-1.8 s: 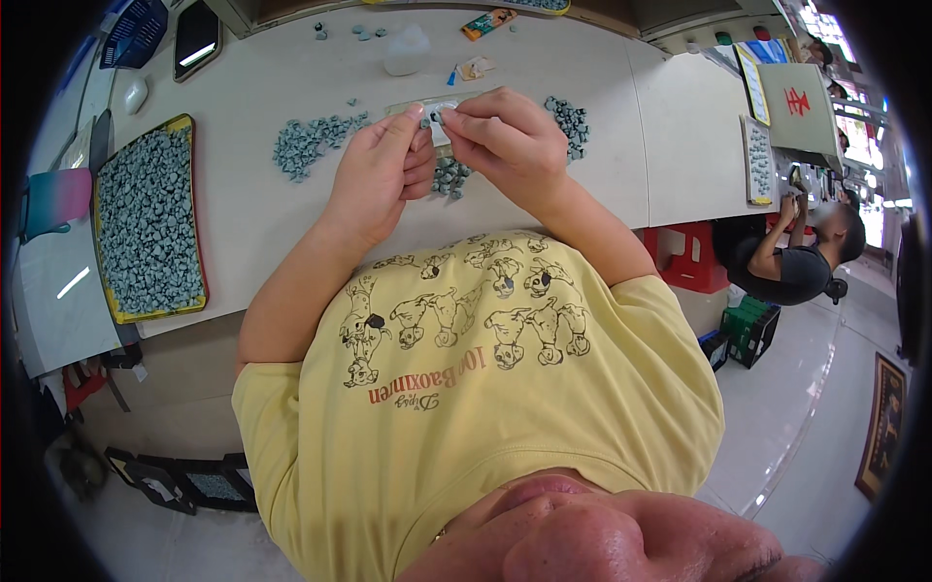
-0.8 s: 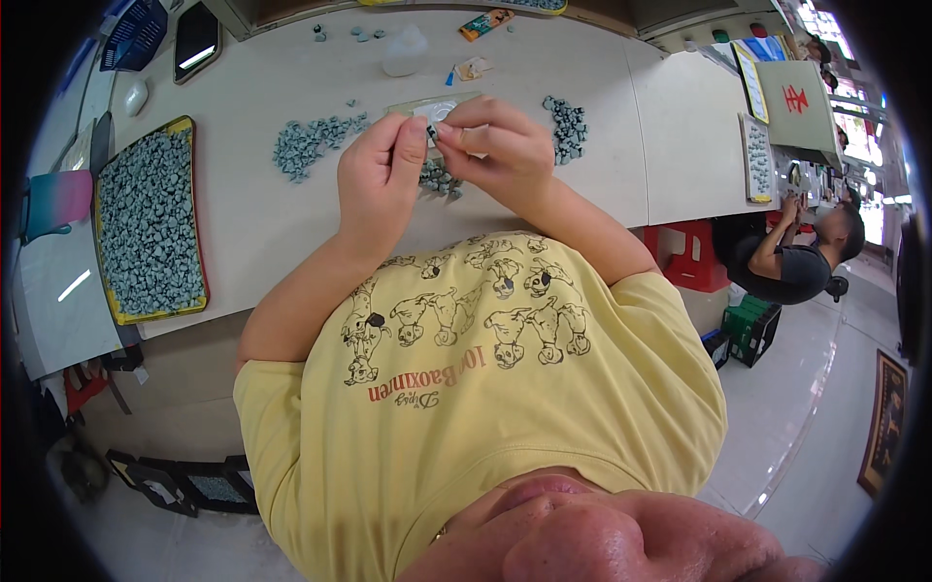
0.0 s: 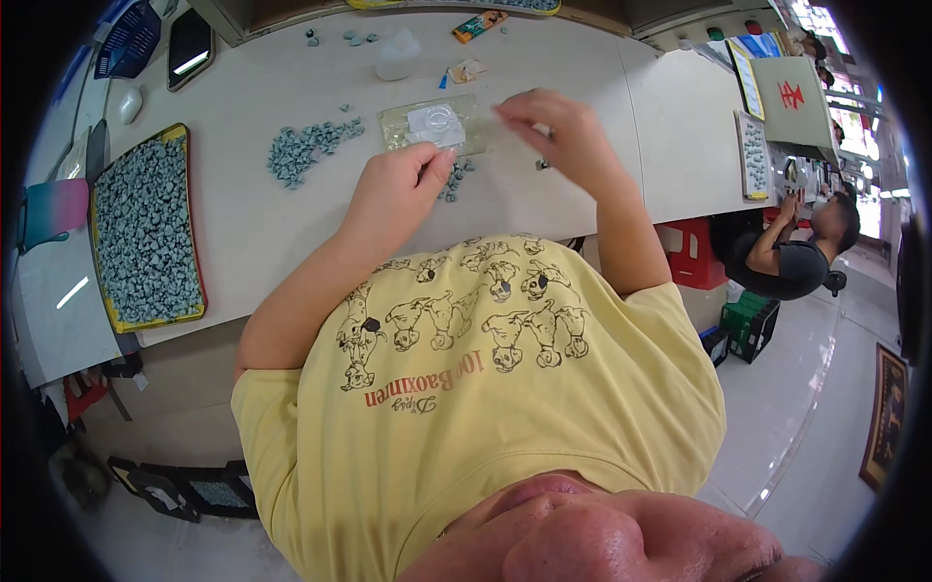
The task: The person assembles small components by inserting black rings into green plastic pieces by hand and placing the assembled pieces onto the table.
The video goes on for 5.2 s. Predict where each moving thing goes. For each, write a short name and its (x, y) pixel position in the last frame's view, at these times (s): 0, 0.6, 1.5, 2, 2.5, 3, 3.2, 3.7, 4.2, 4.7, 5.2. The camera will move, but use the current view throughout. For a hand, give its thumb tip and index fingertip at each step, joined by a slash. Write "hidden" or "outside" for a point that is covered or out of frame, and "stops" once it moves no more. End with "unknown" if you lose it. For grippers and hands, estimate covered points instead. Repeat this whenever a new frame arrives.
green plastic piece with black ring: hidden hidden hidden (453, 132) (436, 127) (459, 113) (462, 111) (444, 122) (429, 133) (426, 138) (421, 143)
left hand: (453, 155)/(435, 174) (420, 130)/(435, 125) (444, 142)/(453, 169) (429, 137)/(444, 154) (384, 119)/(400, 108) (398, 121)/(414, 108) (405, 117)/(415, 107) (406, 116)/(414, 149) (410, 122)/(412, 159) (410, 125)/(416, 153) (415, 134)/(411, 147)
right hand: (515, 128)/(508, 114) (522, 112)/(518, 103) (463, 158)/(457, 143) (467, 145)/(465, 136) (468, 149)/(446, 132) (469, 125)/(467, 120) (474, 119)/(472, 122) (455, 132)/(458, 123) (447, 145)/(446, 136) (441, 148)/(437, 143) (429, 151)/(427, 142)

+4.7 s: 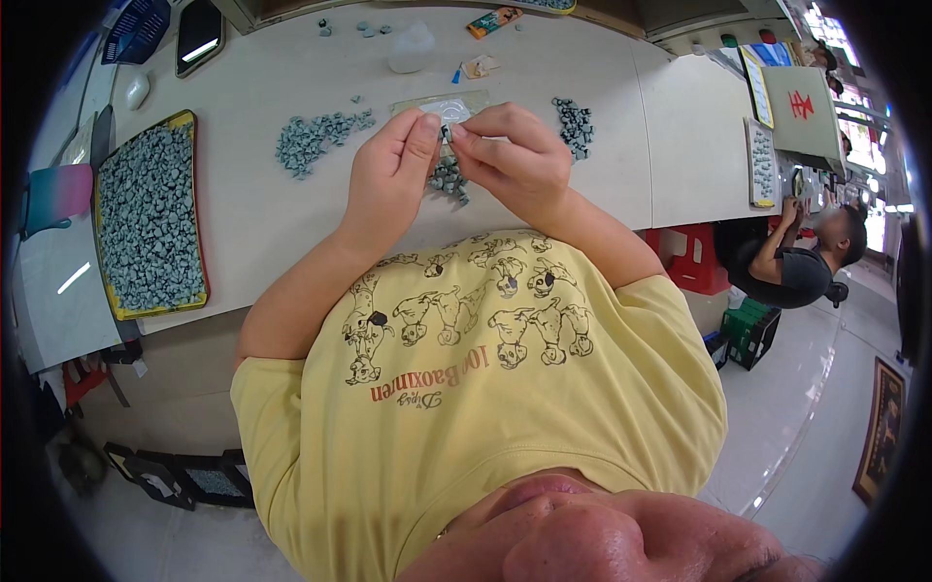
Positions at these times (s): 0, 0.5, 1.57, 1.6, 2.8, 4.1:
green plastic piece with black ring: hidden hidden hidden hidden (469, 117) (516, 93)
left hand: (432, 119)/(436, 148) (438, 128)/(432, 141) (448, 118)/(458, 113) (447, 116)/(458, 111) (434, 114)/(447, 113) (458, 110)/(460, 117)
right hand: (461, 144)/(459, 138) (449, 145)/(449, 137) (570, 103)/(564, 88) (570, 102)/(565, 87) (489, 136)/(482, 123) (531, 101)/(527, 102)

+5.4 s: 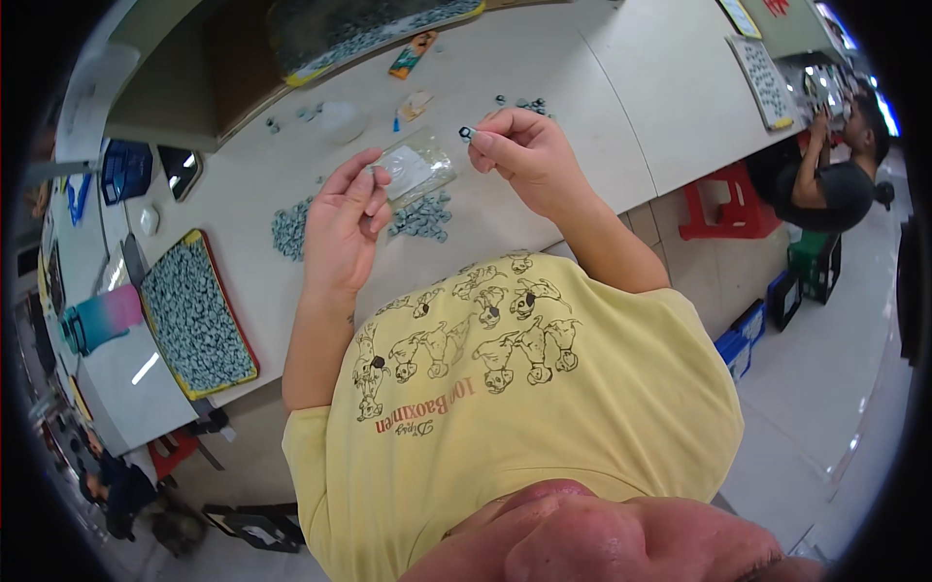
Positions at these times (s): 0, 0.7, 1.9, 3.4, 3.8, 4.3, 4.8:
green plastic piece with black ring: (466, 132) (359, 170) (306, 215) (312, 221) (315, 217) (329, 213) hidden
small green plastic piece: (370, 169) (324, 199) (303, 218) (311, 223) (314, 219) (327, 215) hidden
left hand: (360, 169)/(376, 161) (315, 203)/(327, 191) (288, 214)/(308, 224) (298, 232)/(309, 235) (300, 233)/(312, 233) (316, 223)/(327, 225) (352, 231)/(358, 230)
right hand: (480, 138)/(477, 140) (369, 175)/(370, 175) (328, 220)/(311, 218) (327, 222)/(317, 223) (329, 219)/(316, 219) (344, 218)/(330, 215) (436, 118)/(437, 107)

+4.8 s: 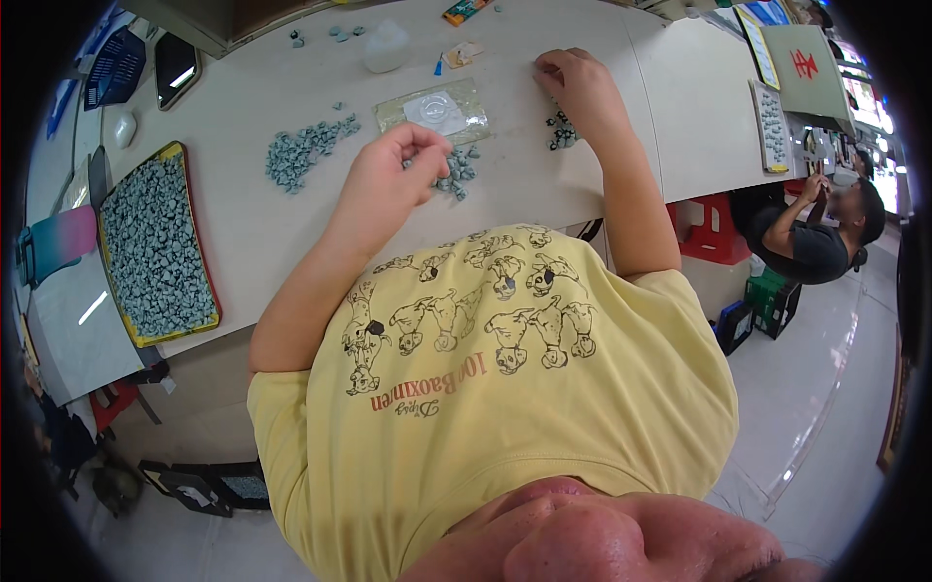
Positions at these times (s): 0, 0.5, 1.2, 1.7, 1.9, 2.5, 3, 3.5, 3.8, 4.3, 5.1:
green plastic piece with black ring: hidden hidden hidden (450, 104) (437, 105) (431, 110) (407, 137) (389, 146) (388, 154) hidden hidden
left hand: (442, 159)/(445, 160) (418, 118)/(440, 121) (484, 126)/(493, 138) (417, 121)/(428, 116) (403, 121)/(410, 120) (388, 127)/(393, 119) (371, 126)/(382, 159) (372, 129)/(378, 167) (369, 135)/(385, 169) (395, 132)/(403, 167) (414, 139)/(432, 150)
right hand: (545, 71)/(546, 60) (547, 78)/(547, 65) (509, 146)/(509, 130) (480, 127)/(462, 108) (467, 128)/(448, 109) (447, 116)/(442, 118) (422, 145)/(419, 136) (411, 157)/(402, 148) (400, 163)/(396, 159) (483, 111)/(472, 98) (452, 148)/(447, 133)

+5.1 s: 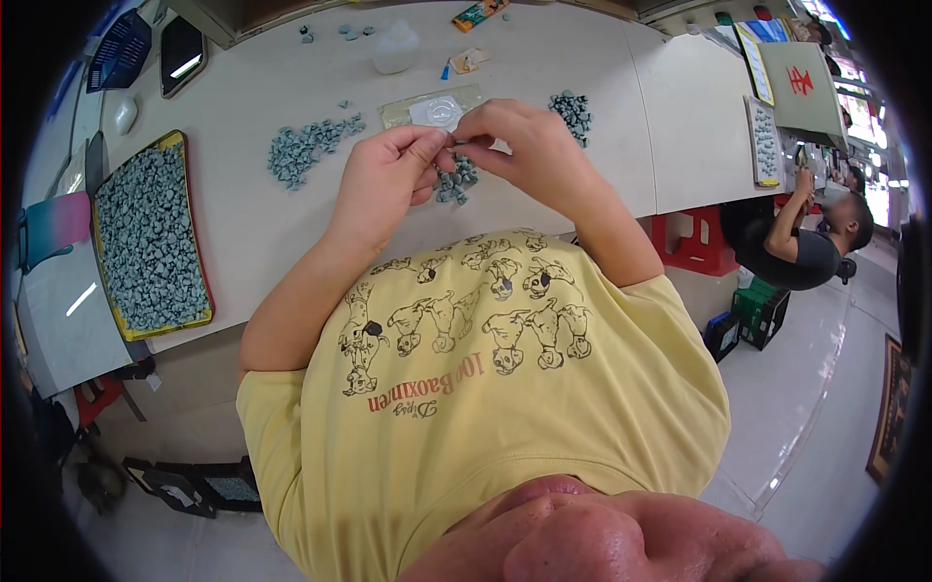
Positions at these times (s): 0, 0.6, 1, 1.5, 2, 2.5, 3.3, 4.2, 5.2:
green plastic piece with black ring: (451, 138) (449, 113) (420, 113) (421, 122) (426, 119) (415, 132) hidden hidden hidden
left hand: (438, 134)/(454, 147) (422, 131)/(433, 135) (375, 119)/(389, 103) (383, 121)/(388, 109) (387, 121)/(395, 138) (394, 125)/(400, 151) (422, 130)/(424, 155) (404, 112)/(427, 125) (406, 124)/(427, 126)
right hand: (473, 146)/(470, 131) (461, 132)/(452, 119) (456, 133)/(435, 119) (456, 140)/(435, 128) (442, 121)/(440, 129) (433, 140)/(433, 134) (470, 140)/(463, 126) (564, 98)/(554, 83) (473, 120)/(454, 101)

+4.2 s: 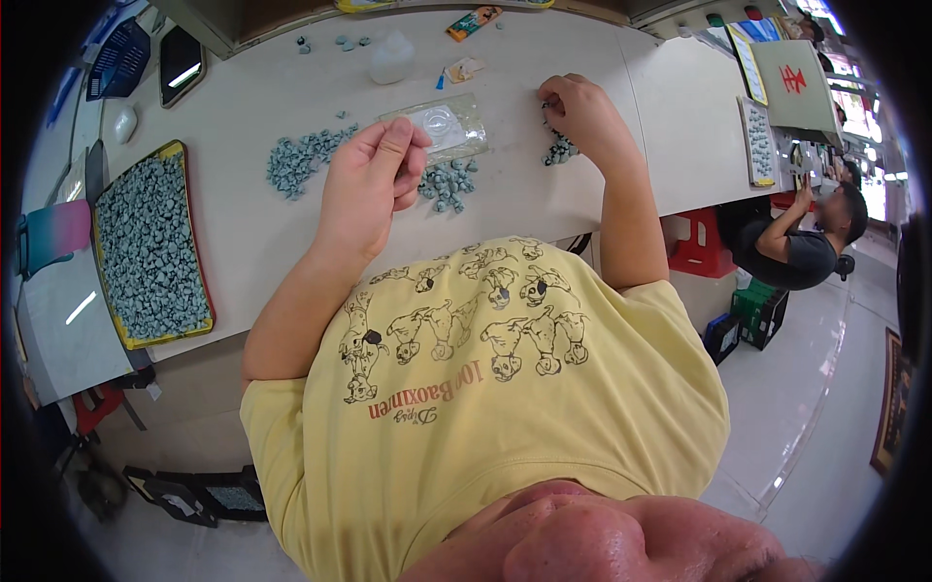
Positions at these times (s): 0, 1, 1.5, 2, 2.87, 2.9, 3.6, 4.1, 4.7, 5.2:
crumpled stained tissue: (463, 70) (463, 70) (463, 70) (463, 70) (463, 70) (463, 70) (463, 70) (463, 70) (451, 74) (451, 149)
green plastic piece with black ring: hidden (440, 113) (424, 123) (438, 116) (406, 143) (406, 143) (409, 147) hidden hidden hidden
left hand: (402, 126)/(424, 138) (404, 137)/(424, 139) (389, 133)/(398, 127) (394, 139)/(401, 136) (384, 141)/(398, 155) (384, 141)/(398, 156) (395, 151)/(400, 162) (425, 173)/(427, 184) (426, 166)/(425, 177) (413, 162)/(411, 172)
right hand: (556, 108)/(546, 93) (468, 132)/(450, 114) (460, 138)/(436, 124) (450, 131)/(448, 118) (424, 152)/(421, 149) (423, 152)/(421, 150) (430, 157)/(415, 144) (532, 106)/(525, 94) (459, 78)/(453, 65) (438, 151)/(432, 139)

